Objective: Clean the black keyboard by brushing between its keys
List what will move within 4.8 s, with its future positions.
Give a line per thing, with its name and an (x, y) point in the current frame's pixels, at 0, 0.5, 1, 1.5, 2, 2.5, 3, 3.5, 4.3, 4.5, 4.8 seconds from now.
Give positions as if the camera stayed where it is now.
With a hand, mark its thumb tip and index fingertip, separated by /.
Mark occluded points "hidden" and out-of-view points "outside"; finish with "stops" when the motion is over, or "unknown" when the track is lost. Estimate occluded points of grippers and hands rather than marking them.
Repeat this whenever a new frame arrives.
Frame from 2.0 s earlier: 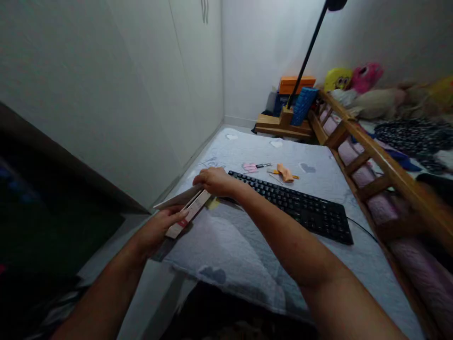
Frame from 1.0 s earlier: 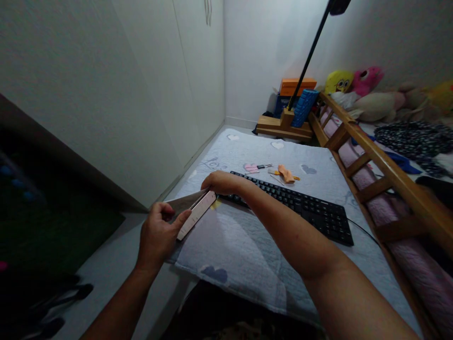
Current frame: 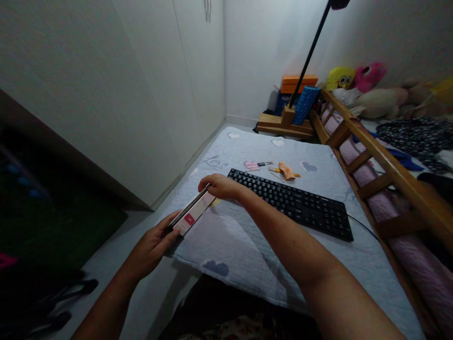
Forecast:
white laptop with pink interior: (191, 211) (190, 212) (189, 212) (183, 208) (176, 207) (180, 210) (185, 206) (188, 200) (221, 209) stops
black keyboard: (290, 202) (290, 202) (290, 202) (290, 202) (290, 202) (290, 202) (290, 202) (290, 202) (283, 195) (284, 197) (286, 205)
left hand: (182, 231)/(186, 212) (183, 229)/(184, 213) (182, 230)/(186, 213) (170, 236)/(181, 217) (168, 237)/(184, 218) (178, 240)/(192, 226) (172, 242)/(192, 233) (200, 222)/(205, 209) (229, 204)/(242, 172) (229, 201)/(242, 170) (227, 209)/(242, 177)
right hand: (210, 189)/(199, 194) (211, 183)/(201, 175) (223, 200)/(214, 189) (210, 199)/(201, 183) (210, 197)/(199, 184) (217, 205)/(211, 196) (268, 228)/(257, 209) (290, 213)/(290, 199) (299, 227)/(298, 186) (299, 228)/(298, 187) (301, 238)/(298, 193)

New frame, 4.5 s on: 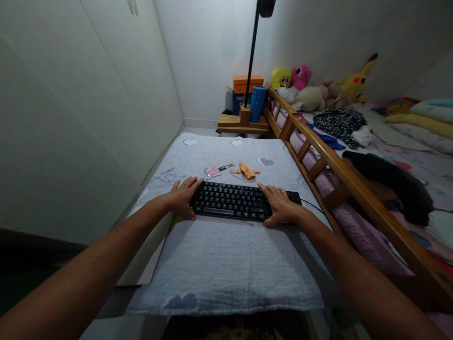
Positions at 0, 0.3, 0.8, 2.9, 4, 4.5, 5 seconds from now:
black keyboard: (241, 202) (242, 210) (240, 225) (248, 227) (255, 231) (253, 228) (249, 227)
left hand: (192, 217)/(202, 180) (190, 227)/(203, 187) (184, 250)/(201, 204) (212, 247)/(217, 202) (215, 249)/(219, 201) (218, 241)/(215, 201) (209, 213)/(216, 202)
right hand: (265, 224)/(258, 184) (267, 234)/(258, 191) (275, 239)/(267, 200) (320, 234)/(308, 226) (323, 256)/(325, 232) (321, 242)/(314, 227) (257, 187)/(249, 185)

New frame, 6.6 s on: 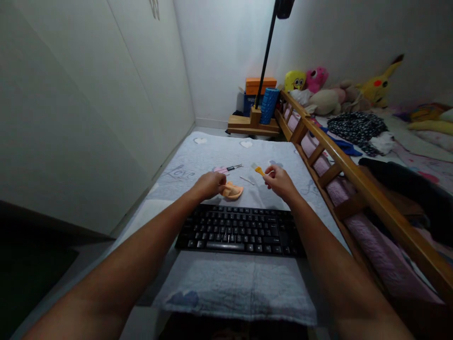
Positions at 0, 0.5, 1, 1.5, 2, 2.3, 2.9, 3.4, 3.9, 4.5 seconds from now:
orange cloth: (231, 191) (216, 192) stops
small yellow-handled brush: (261, 172) (241, 209) (224, 208) (224, 207) (223, 209) (239, 209) (232, 209) (238, 209) (248, 211) (236, 212)
left hand: (222, 188)/(223, 187) (191, 186)/(199, 182) (192, 196)/(199, 192) (197, 200)/(203, 198) (192, 201)/(201, 198) (192, 199)/(201, 196) (190, 199)/(197, 197) (191, 194)/(194, 193) (193, 192)/(195, 191) (196, 193)/(197, 192)
right hand: (264, 178)/(263, 177) (240, 227)/(235, 210) (223, 211)/(216, 211) (224, 209)/(220, 209) (224, 210)/(221, 210) (241, 206)/(238, 210) (234, 209)/(230, 213) (242, 206)/(239, 210) (250, 207)/(247, 212) (238, 208)/(236, 213)

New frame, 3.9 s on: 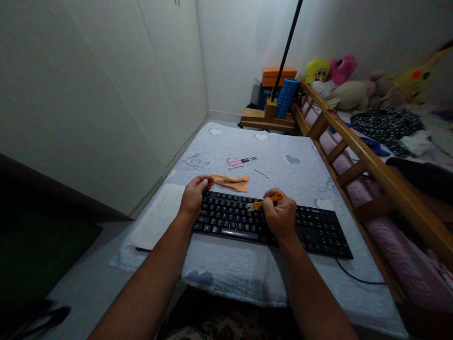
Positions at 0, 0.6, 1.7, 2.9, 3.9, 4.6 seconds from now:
black keyboard: (270, 224) (270, 222) (275, 223) (279, 221) stops
small yellow-handled brush: (264, 202) (252, 202) (299, 212) (318, 212) (337, 216) (336, 218)
left hand: (209, 180)/(211, 179) (213, 181)/(213, 180) (214, 182)/(214, 181) (216, 183)/(215, 182) (217, 186)/(216, 184) (220, 187)/(218, 186)
right hand: (267, 198)/(264, 203) (255, 198)/(252, 203) (303, 208)/(299, 212) (321, 212)/(314, 210) (342, 216)/(335, 215) (341, 217)/(335, 218)

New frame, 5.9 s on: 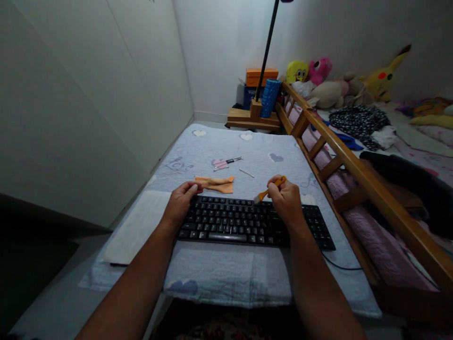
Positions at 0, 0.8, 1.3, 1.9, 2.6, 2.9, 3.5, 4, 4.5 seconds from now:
small yellow-handled brush: (269, 191) (278, 194) (250, 193) (274, 194) (277, 192) (277, 194) (308, 192) (251, 194) (260, 195)
right hand: (270, 183)/(266, 189) (280, 186)/(277, 190) (252, 189)/(250, 192) (276, 187)/(274, 192) (279, 185)/(277, 188) (280, 187)/(277, 191) (309, 185)/(304, 185) (252, 189)/(250, 193) (261, 189)/(258, 191)

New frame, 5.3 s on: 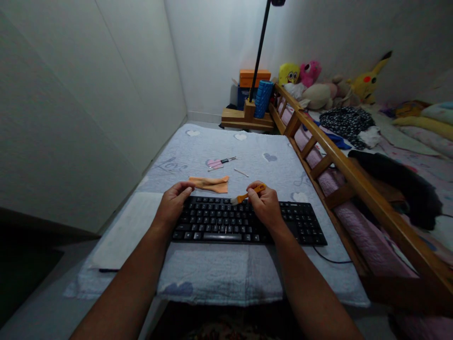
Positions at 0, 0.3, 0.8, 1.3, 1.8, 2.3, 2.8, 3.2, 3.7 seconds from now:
small yellow-handled brush: (247, 195) (268, 193) (280, 196) (290, 198) (291, 202) (291, 207) (294, 202) stops
right hand: (249, 189)/(247, 194) (270, 186)/(267, 189) (280, 195)/(278, 195) (292, 195)/(289, 199) (292, 197)/(289, 203) (292, 200)/(291, 207) (297, 196)/(293, 203) stops

